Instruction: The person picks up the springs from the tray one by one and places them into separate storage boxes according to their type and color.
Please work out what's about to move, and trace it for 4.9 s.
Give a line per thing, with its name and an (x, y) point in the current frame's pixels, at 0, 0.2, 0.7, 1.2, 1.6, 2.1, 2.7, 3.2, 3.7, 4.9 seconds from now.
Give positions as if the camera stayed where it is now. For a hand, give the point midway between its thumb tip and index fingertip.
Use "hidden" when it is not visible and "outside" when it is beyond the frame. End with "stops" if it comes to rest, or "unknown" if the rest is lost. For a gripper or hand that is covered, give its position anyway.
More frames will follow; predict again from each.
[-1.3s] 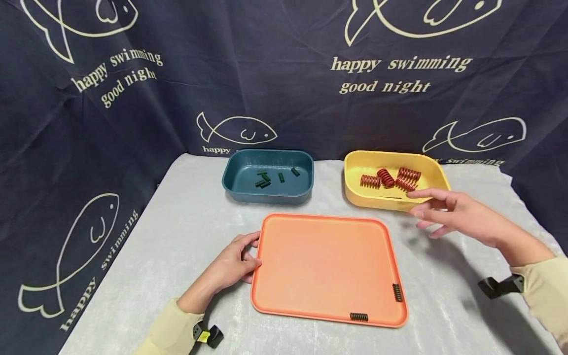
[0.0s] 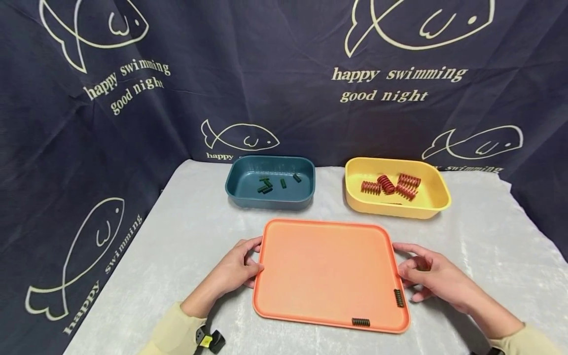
small dark green spring: (399, 298) (399, 298) (399, 298) (399, 298) (399, 298) (399, 298) (399, 298) (398, 300) (398, 311) (343, 242)
left hand: (270, 254) (269, 254) (277, 242) (333, 258) (372, 280) (397, 292) (414, 302) (410, 305) (403, 311) (348, 242)

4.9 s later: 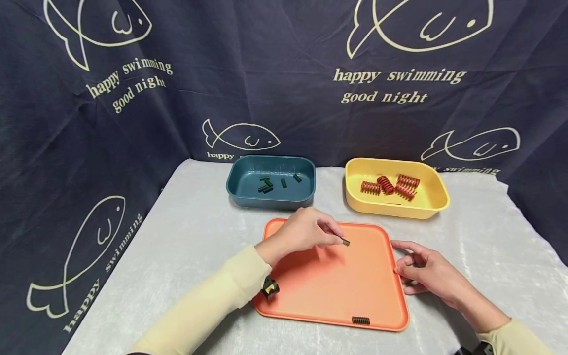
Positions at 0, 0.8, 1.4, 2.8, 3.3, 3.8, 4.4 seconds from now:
small dark green spring: (343, 241) (303, 186) (281, 159) (266, 175) stops
left hand: (349, 241) (308, 186) (284, 160) (269, 174) (273, 169) (301, 167) (336, 214)

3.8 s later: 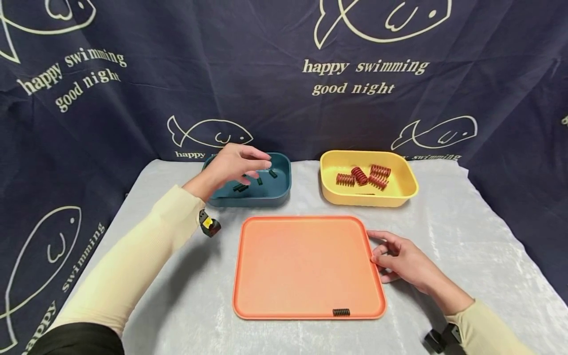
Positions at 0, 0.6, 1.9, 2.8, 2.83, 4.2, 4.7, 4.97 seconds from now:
small dark green spring: (341, 312) (341, 312) (341, 312) (339, 312) (339, 313) (295, 215) (281, 200) (268, 194)
left hand: (275, 163) (311, 210) (354, 301) (348, 318) (348, 318) (303, 219) (288, 203) (280, 194)

